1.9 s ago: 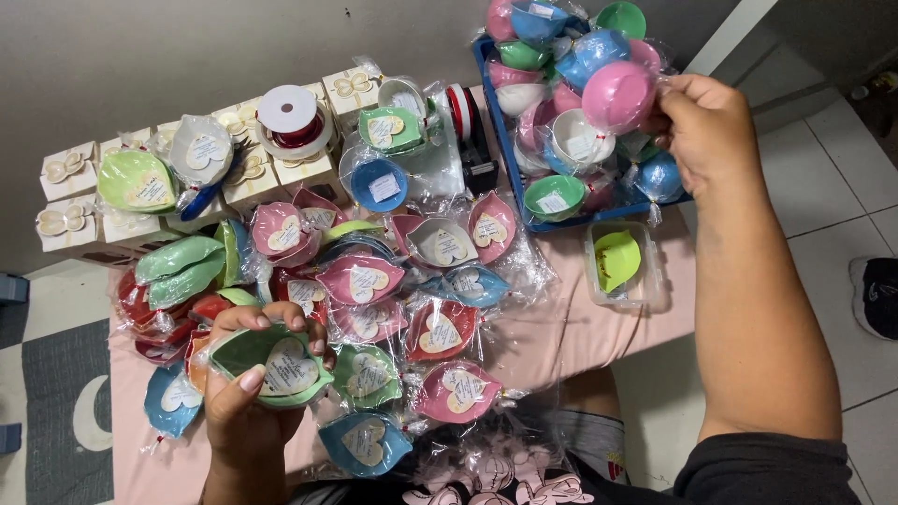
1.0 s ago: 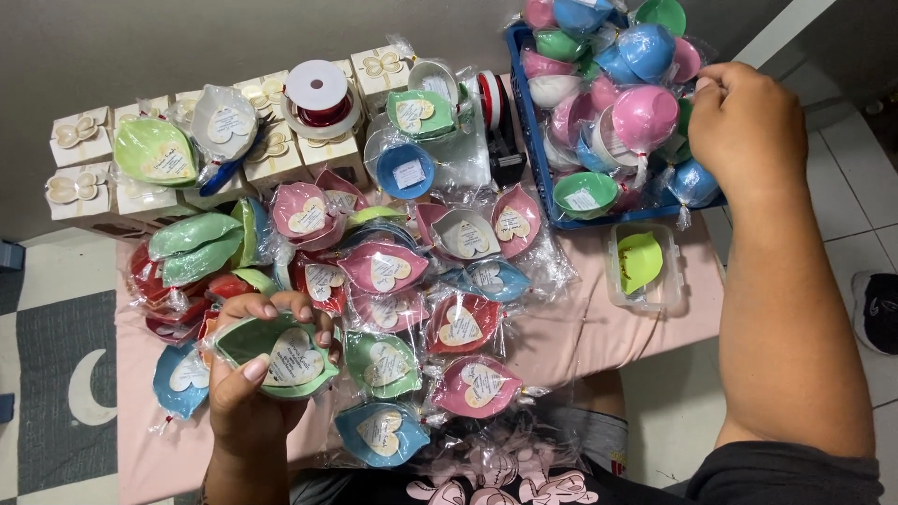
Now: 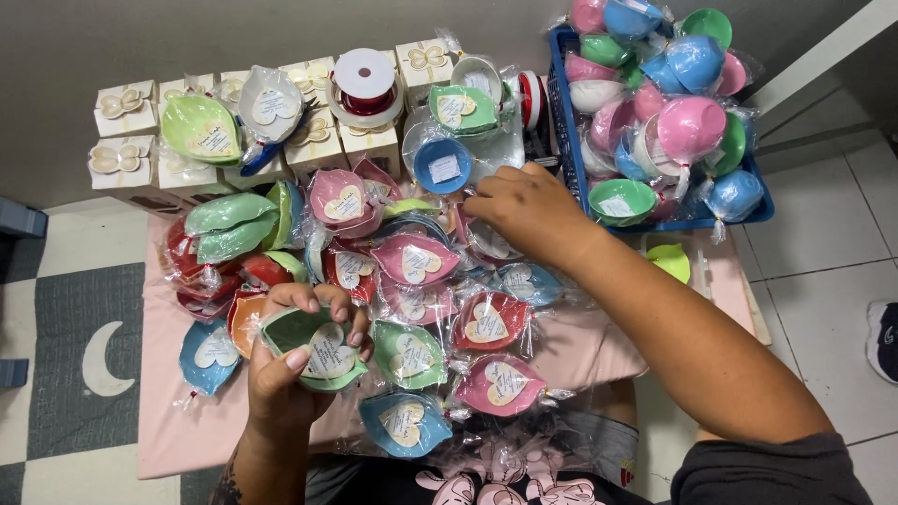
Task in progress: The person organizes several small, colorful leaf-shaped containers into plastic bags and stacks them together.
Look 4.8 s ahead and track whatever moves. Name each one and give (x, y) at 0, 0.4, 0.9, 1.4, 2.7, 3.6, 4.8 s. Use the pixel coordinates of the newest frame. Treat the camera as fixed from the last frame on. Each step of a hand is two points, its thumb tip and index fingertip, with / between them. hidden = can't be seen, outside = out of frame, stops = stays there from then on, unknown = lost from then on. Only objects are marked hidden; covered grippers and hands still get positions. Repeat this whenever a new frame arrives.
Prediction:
green leaf dish with heart label: (314, 349) (313, 353) (314, 352) (316, 350) (352, 321) (316, 330) (309, 329)
white leaf dish with heart label: (490, 244) (490, 246) (426, 228) (403, 240) stops
pink leaf dish with heart label: (478, 219) (478, 219) (478, 219) (473, 238) (412, 267) (355, 320) (350, 326)
left hand: (307, 356)/(312, 314) (306, 360)/(311, 318) (307, 359)/(313, 315) (308, 356)/(314, 313) (363, 328)/(352, 277) (369, 337)/(347, 289) (361, 335)/(336, 289)
right hand: (496, 218)/(470, 213) (499, 229)/(477, 227) (482, 170)/(472, 163) (481, 228)/(455, 195) (443, 218)/(432, 213) (389, 370)/(366, 321) (534, 168)/(557, 190)

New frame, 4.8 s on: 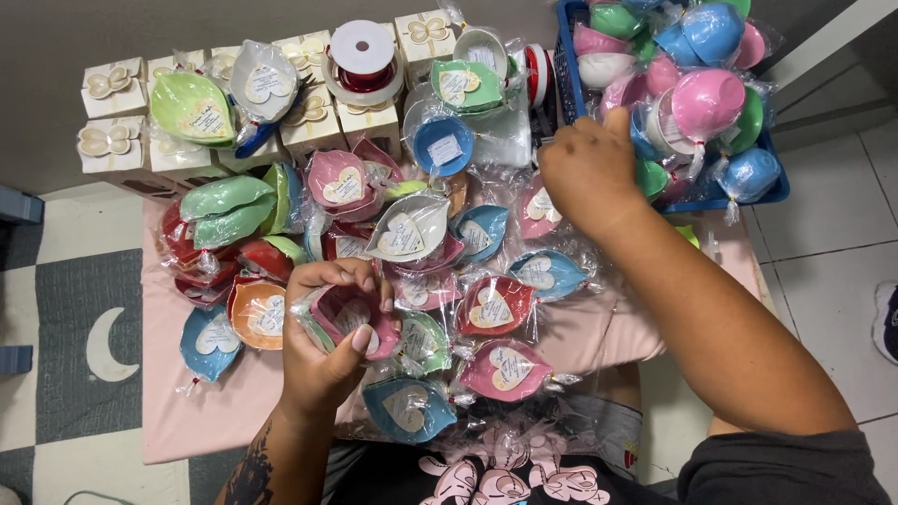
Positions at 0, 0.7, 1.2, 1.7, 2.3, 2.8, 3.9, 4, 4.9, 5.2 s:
green leaf dish with heart label: (312, 323) (317, 329) (315, 329) (350, 305) (341, 312) (334, 340) (299, 324) (283, 321) (279, 323) (272, 330)
pink leaf dish with heart label: (354, 320) (361, 328) (360, 329) (370, 298) (357, 302) (353, 334) (318, 320) (297, 317) (290, 322) (283, 328)
blue leaf dish with heart label: (546, 275) (538, 280) (534, 223) (405, 313) (355, 298) (376, 325) (332, 312) (328, 315) (314, 325) (310, 333)
mint green wrapped leaf dishes: (467, 86) (467, 86) (467, 86) (467, 86) (467, 86) (467, 86) (467, 86) (467, 86) (473, 78) (484, 205)
left hand: (365, 328)/(338, 280) (371, 340)/(344, 287) (370, 339)/(346, 284) (392, 318)/(378, 265) (403, 310)/(355, 250) (401, 362)/(376, 291) (357, 331)/(338, 284) (343, 324)/(327, 274) (329, 327)/(320, 287) (323, 336)/(315, 292)
right hand: (541, 151)/(565, 173) (550, 252)/(553, 249) (553, 182)/(568, 204) (419, 270)/(417, 273) (424, 306)/(384, 261) (417, 391)/(384, 327) (428, 370)/(358, 345) (440, 278)/(402, 270) (503, 117)/(510, 91) (514, 230)/(516, 208)

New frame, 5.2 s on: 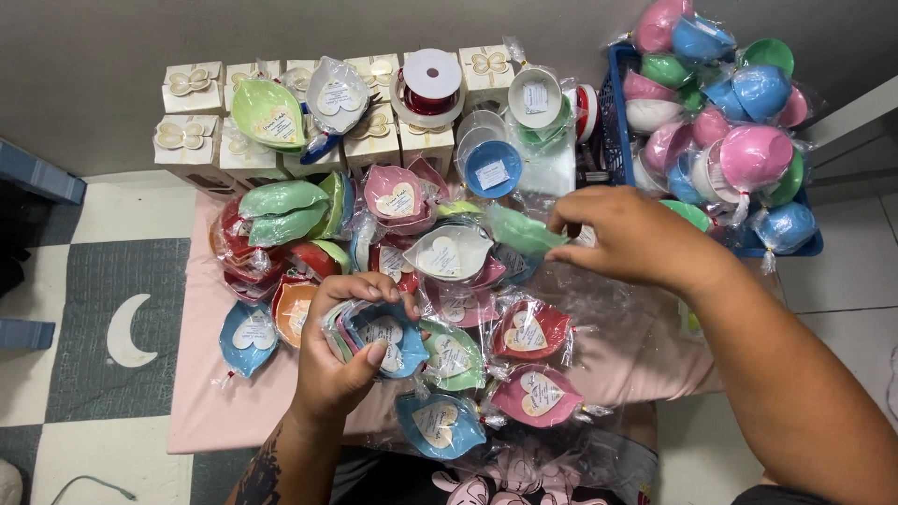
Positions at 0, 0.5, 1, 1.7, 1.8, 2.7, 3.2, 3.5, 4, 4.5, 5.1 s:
green leaf dish with heart label: (334, 334) (339, 334) (240, 379) (228, 359) (250, 349) outside outside outside hidden hidden hidden
pink leaf dish with heart label: (345, 334) (351, 335) (254, 376) (238, 355) (259, 371) outside outside outside hidden hidden hidden
blue leaf dish with heart label: (386, 341) (390, 342) (299, 380) (281, 360) (305, 352) outside outside outside hidden hidden hidden
mint green wrapped leaf dishes: (526, 233) (542, 258) stops
white leaf dish with heart label: (337, 95) (337, 95) (337, 95) (324, 140) (326, 219) outside outside outside outside outside outside
left hand: (383, 345)/(375, 302) (389, 342)/(380, 304) (292, 390)/(289, 344) (269, 368)/(271, 318) (286, 354)/(294, 303) outside outside outside outside outside outside
right hand: (556, 260)/(560, 240) (559, 150)/(554, 131) (409, 162)/(410, 155) (359, 172)/(365, 184) (368, 258)/(367, 267) outside outside outside outside outside outside

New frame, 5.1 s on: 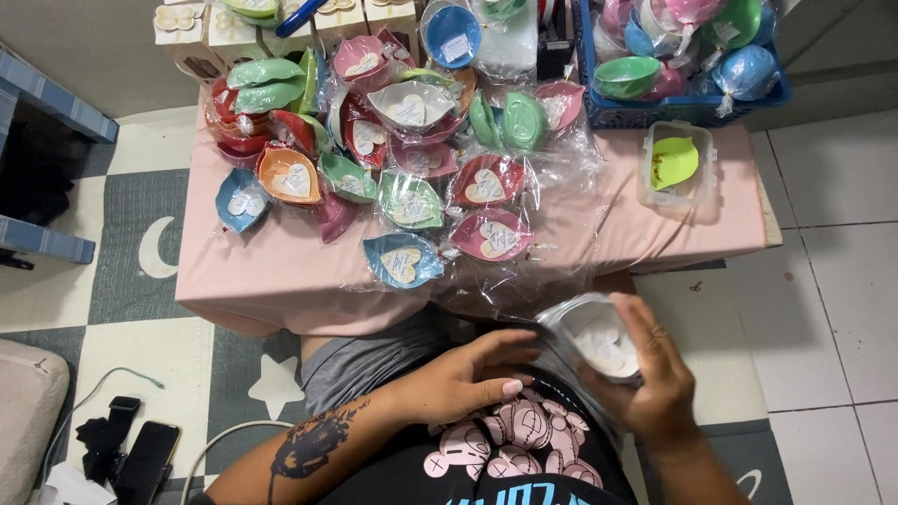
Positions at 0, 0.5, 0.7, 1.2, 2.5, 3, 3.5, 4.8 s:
white leaf dish with heart label: (598, 337) (588, 292) (562, 297) (536, 292) (510, 290) (491, 290) (500, 290) (486, 290)
left hand: (515, 386)/(533, 335) (498, 309)/(501, 294) (504, 304)/(510, 291) (521, 299)/(519, 287) (512, 303)/(518, 296) (490, 283)/(502, 284) (467, 277)/(492, 284) (466, 276)/(494, 286)
right hand: (581, 365)/(628, 307) (607, 323)/(604, 272) (580, 321)/(573, 276) (564, 328)/(548, 269) (556, 294)/(549, 274) (539, 300)/(528, 286) (556, 282)/(541, 285) (562, 286)/(534, 272)

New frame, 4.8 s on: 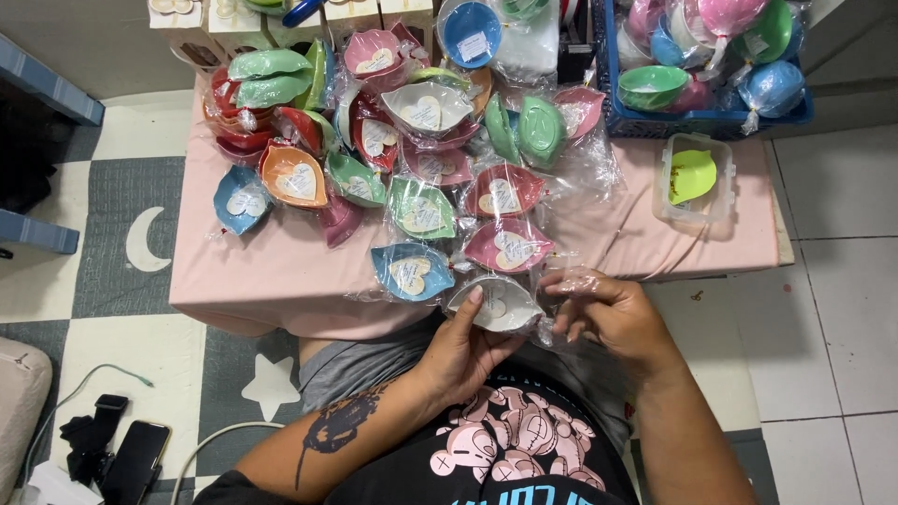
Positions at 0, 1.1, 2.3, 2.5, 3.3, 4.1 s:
white leaf dish with heart label: (497, 303) (498, 302) (494, 296) (495, 299) (516, 275) (519, 278)
large clear plastic bag: (522, 286) (517, 284) (519, 281) (522, 281) (534, 264) (534, 263)
left hand: (477, 288)/(504, 297) (474, 285)/(505, 290) (498, 305)/(503, 312) (498, 377)/(494, 339) (504, 287)/(515, 237) (510, 286)/(520, 240)
right hand: (576, 302)/(547, 286) (531, 300)/(527, 282) (572, 282)/(550, 292) (577, 281)/(553, 295) (589, 246)/(572, 258) (557, 243)/(544, 241)

